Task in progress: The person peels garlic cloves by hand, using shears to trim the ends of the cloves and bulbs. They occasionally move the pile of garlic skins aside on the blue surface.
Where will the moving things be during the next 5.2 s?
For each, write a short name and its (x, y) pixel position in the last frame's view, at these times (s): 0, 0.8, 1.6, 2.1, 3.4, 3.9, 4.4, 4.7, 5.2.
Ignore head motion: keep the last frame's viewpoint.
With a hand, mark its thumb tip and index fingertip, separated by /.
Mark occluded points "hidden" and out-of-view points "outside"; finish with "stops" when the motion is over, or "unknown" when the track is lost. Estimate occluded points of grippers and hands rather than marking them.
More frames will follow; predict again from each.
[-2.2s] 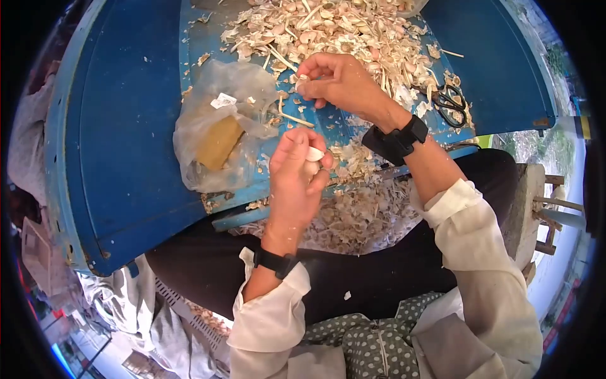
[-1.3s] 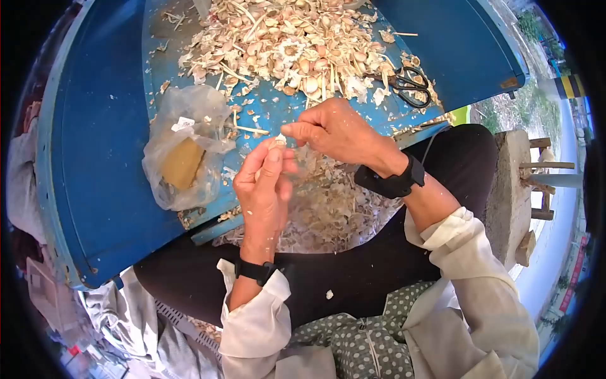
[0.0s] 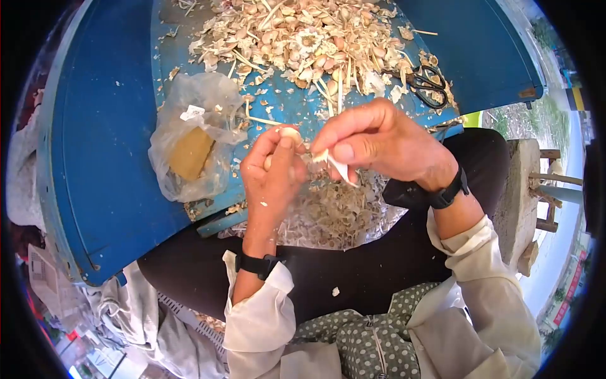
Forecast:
handful of peeled garlic cloves: (282, 150) (304, 164) (297, 159) (290, 154) (290, 155) (281, 154) (289, 155) (291, 152) (257, 178)
left hand: (293, 136)/(299, 131) (273, 138)/(308, 138) (282, 131)/(304, 124) (281, 123)/(290, 120) (271, 135)/(285, 117) (265, 138)/(271, 128) (280, 132)/(286, 118) (274, 137)/(278, 120) (236, 161)/(245, 144)
right hand: (337, 153)/(317, 153) (324, 96)/(324, 93) (322, 109)/(325, 98) (287, 116)/(298, 113) (372, 72)/(361, 60) (365, 55)/(360, 50) (294, 131)/(290, 129) (305, 103)/(303, 106) (355, 80)/(353, 73)

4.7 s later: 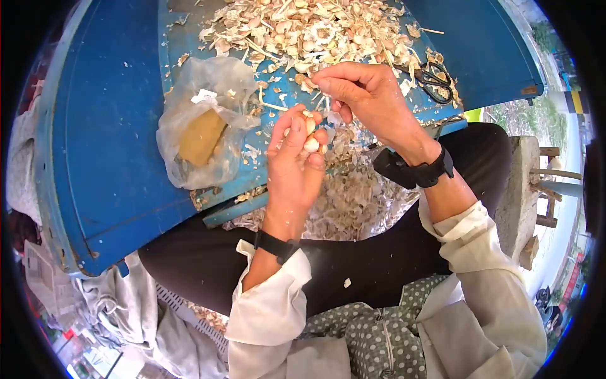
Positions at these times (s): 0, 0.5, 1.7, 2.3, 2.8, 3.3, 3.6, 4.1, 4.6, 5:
handful of peeled garlic cloves: (310, 135) (280, 158) (215, 335) (227, 333) (218, 332) hidden hidden hidden hidden hidden
left hand: (294, 119)/(297, 104) (259, 138)/(268, 122) (201, 335)/(201, 327) (215, 335)/(211, 325) (207, 336)/(201, 326) (201, 348)/(199, 330) (269, 284)/(262, 260) (305, 113)/(309, 98) (288, 91)/(303, 91) (309, 103)/(322, 108)
right hand: (326, 87)/(323, 91) (369, 71)/(367, 65) (203, 343)/(199, 339) (213, 343)/(208, 340) (211, 352)/(204, 346) (200, 358)/(202, 345) (247, 280)/(270, 264) (365, 149)/(363, 144) (358, 68)/(358, 64) (321, 110)/(312, 103)

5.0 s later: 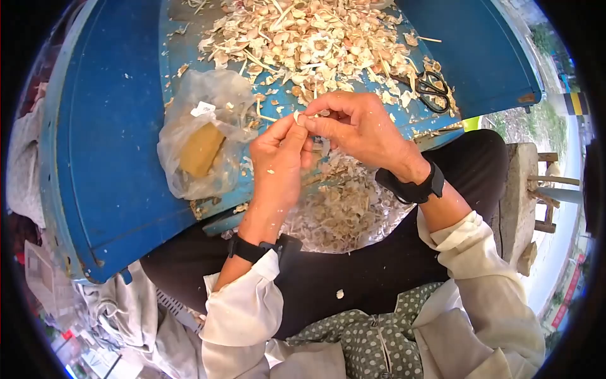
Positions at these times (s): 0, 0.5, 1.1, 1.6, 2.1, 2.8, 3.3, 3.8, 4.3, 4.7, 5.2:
pale yellowish garlic clove: hidden hidden hidden hidden (332, 86) (371, 102) (366, 156) (526, 118) hidden hidden hidden
handful of pinkish white garlic cloves: hidden hidden (332, 113) hidden hidden (348, 207) hidden hidden hidden (294, 150) (288, 147)
left hand: (304, 118)/(317, 122) (298, 131)/(305, 122) (326, 119)/(328, 115) (376, 363)/(405, 349) outside (334, 195)/(358, 218) (337, 143)/(350, 183) (328, 144)/(335, 171) (311, 138)/(324, 146) (279, 128)/(298, 126) (281, 110)/(301, 121)
right hand: (315, 125)/(307, 118) (346, 138)/(343, 141) (347, 110)/(342, 103) (327, 88)/(323, 80) (342, 80)/(327, 82) (378, 105)/(365, 93) (375, 158)/(362, 155) (541, 120)/(541, 114) (315, 109)/(301, 106) (297, 93)/(292, 83) (305, 118)/(305, 107)

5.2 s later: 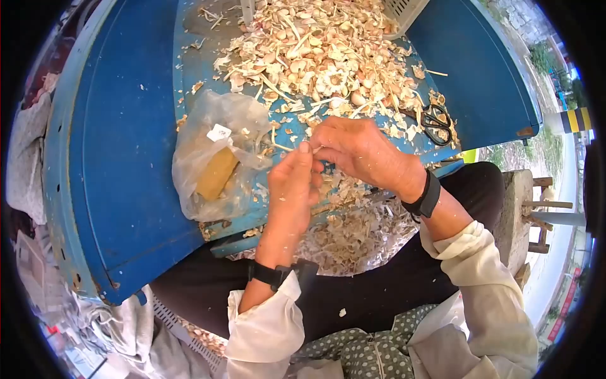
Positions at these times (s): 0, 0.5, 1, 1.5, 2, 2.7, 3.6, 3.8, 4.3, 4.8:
handful of pinkish white garlic cloves: (303, 178) (298, 175) (293, 172) (313, 175) (314, 181) (312, 164) hidden hidden (383, 196) (335, 185)
garlic piece with dry stem: hidden hidden hidden hidden hidden hidden hidden (395, 93) (406, 125) (344, 166)
left hand: (299, 143)/(316, 154) (283, 154)/(304, 165) (278, 155)/(290, 148) (292, 146)/(322, 146) (296, 148)/(315, 159) (324, 148)/(325, 134) (446, 370)/(467, 364) outside/(473, 369) (383, 194)/(389, 179) (336, 160)/(349, 157)
right hand: (322, 153)/(323, 142) (307, 162)/(320, 167) (339, 110)/(339, 105) (338, 133)/(338, 120) (360, 104)/(369, 101) (339, 165)/(327, 142) (390, 108)/(395, 102) (397, 99)/(395, 100) (415, 116)/(396, 116) (432, 145)/(423, 124)

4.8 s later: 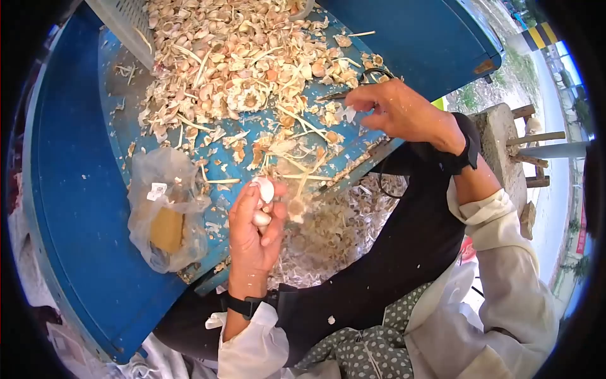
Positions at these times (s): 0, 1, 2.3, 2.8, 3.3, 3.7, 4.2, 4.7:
black metal shears: (367, 85) (331, 161) (349, 58) (328, 64) (329, 50) (328, 63) (314, 55) (306, 58)
handful of pinkish white garlic cloves: (262, 210) (245, 203) (251, 206) (266, 208) (277, 191) (280, 191) (274, 198) (166, 249)
garlic piece with dry stem: (266, 188) (252, 195) hidden hidden hidden hidden hidden hidden
left hand: (254, 186)/(270, 175) (268, 192)/(262, 176) (233, 182)/(245, 177) (246, 181)/(264, 167) (251, 168)/(273, 154) (252, 164)/(275, 150) (242, 171)/(267, 164) (132, 229)/(150, 222)
right hand: (370, 121)/(352, 102) (339, 204)/(337, 158) (351, 66)/(358, 62) (329, 73)/(342, 67) (314, 71)/(331, 64) (313, 104)/(323, 94) (304, 73)/(317, 66) (298, 76)/(309, 67)

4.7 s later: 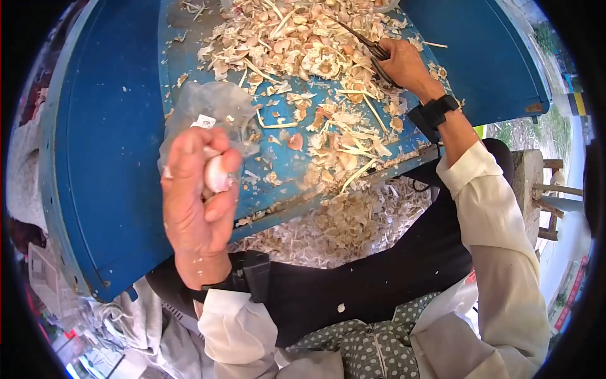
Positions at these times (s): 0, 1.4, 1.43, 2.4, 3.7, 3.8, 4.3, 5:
black metal shears: (375, 50) (384, 160) (380, 147) (390, 68) (357, 100) (367, 112) (371, 137) (366, 75)
small bunch of garlic cloves: hidden (370, 138) (362, 129) (333, 144) (326, 119) (312, 114) (322, 119) (335, 143)
left hand: (182, 139)/(207, 139) (363, 142)/(365, 133) (357, 137)/(359, 126) (325, 131)/(332, 124) (316, 120)/(326, 109) (301, 116)/(311, 104) (313, 124)/(317, 108) (332, 109)/(344, 112)
right hand: (373, 61)/(385, 57) (394, 149)/(398, 142) (395, 143)/(404, 128) (382, 81)/(396, 79) (343, 130)/(361, 112) (360, 145)/(383, 119) (360, 161)/(385, 147) (359, 105)/(370, 91)

